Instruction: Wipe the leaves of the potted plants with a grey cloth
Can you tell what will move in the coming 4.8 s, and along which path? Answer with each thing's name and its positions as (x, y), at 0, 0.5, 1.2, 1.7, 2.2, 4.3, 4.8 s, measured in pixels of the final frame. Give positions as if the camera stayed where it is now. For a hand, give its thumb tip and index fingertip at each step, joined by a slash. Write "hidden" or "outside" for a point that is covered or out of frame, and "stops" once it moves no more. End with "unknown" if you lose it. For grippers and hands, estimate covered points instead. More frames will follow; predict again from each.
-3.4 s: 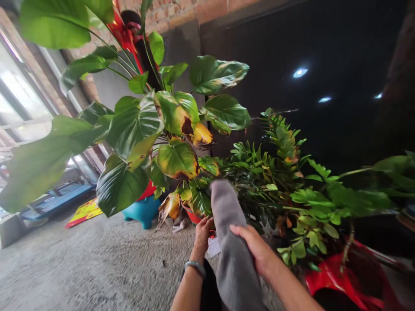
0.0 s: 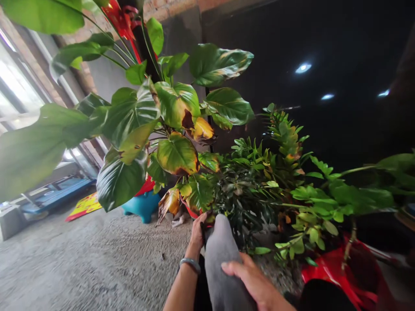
grey cloth: (224, 270) (229, 268) (258, 266) (265, 281) (261, 286) (219, 258) (223, 241)
right hand: (223, 258)/(222, 253) (226, 248)/(227, 247) (264, 256)/(259, 249) (268, 255)/(269, 258) (263, 251)/(264, 257) (216, 231)/(217, 233) (224, 225)/(222, 225)

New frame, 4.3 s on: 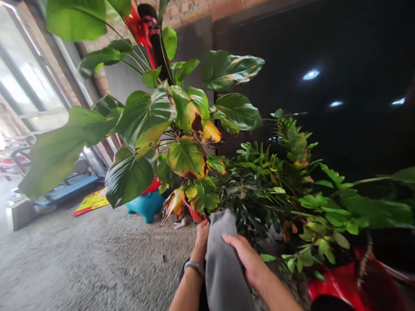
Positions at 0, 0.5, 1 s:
grey cloth: (224, 263) (229, 246) (246, 258)
right hand: (221, 235)/(221, 237) (230, 229)/(227, 229) (244, 244)/(240, 242)

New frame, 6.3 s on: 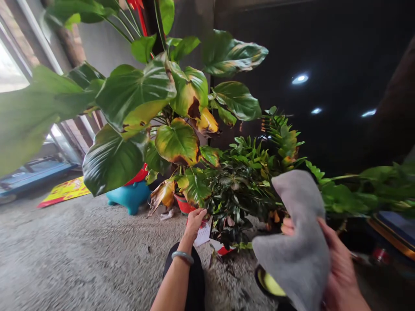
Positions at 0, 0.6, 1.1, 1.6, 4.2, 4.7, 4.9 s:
grey cloth: (301, 242) (292, 223) (269, 237) (258, 252) (234, 248) (234, 255) (248, 230)
left hand: (210, 208)/(207, 215) (210, 208)/(206, 215) (210, 207)/(205, 216) (206, 209)/(205, 215) (216, 207)/(210, 216) (211, 205)/(212, 209) (210, 204)/(212, 205)
right hand: (300, 221)/(290, 220) (290, 218)/(291, 218) (269, 219)/(264, 222) (263, 252)/(260, 245) (242, 244)/(240, 241) (238, 250)/(238, 248) (251, 224)/(248, 219)

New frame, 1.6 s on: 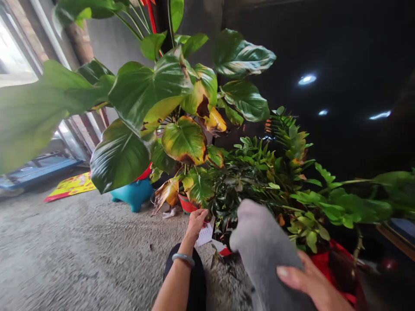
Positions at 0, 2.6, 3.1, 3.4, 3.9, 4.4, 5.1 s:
grey cloth: (266, 257) (241, 252) (240, 259) (256, 235) (304, 252) (297, 238) (287, 220)
left hand: (210, 209)/(209, 215) (220, 209)/(214, 217) (215, 206)/(215, 210) (213, 204)/(216, 206) (225, 207)/(227, 209) (232, 218)/(231, 214) (233, 222)/(232, 216)
right hand: (272, 258)/(268, 250) (250, 249)/(247, 246) (245, 255)/(244, 252) (260, 228)/(256, 223) (307, 233)/(303, 236) unknown

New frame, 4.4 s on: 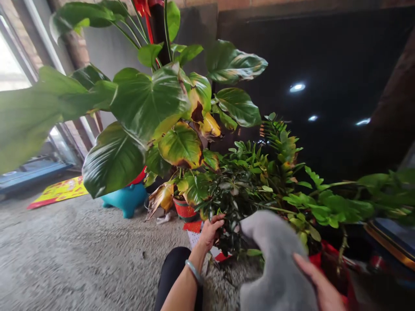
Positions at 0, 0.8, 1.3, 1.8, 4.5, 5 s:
grey cloth: (287, 239) (278, 221) (285, 224) (266, 261) (219, 264) (216, 230)
left hand: (227, 221)/(225, 218) (227, 226)/(227, 220) (226, 227)/(226, 220) (214, 226)/(209, 220) (195, 208)/(205, 205) (196, 206)/(207, 207)

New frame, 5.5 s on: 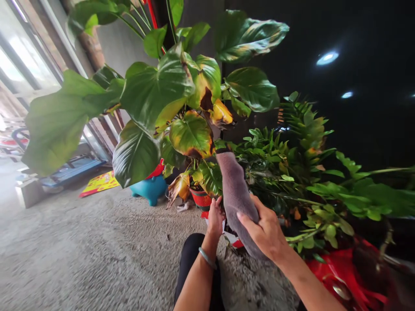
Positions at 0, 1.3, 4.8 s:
grey cloth: (237, 206) (241, 255) (254, 240)
right hand: (239, 219)/(235, 206) (237, 254)/(226, 229) (254, 227)/(252, 220)

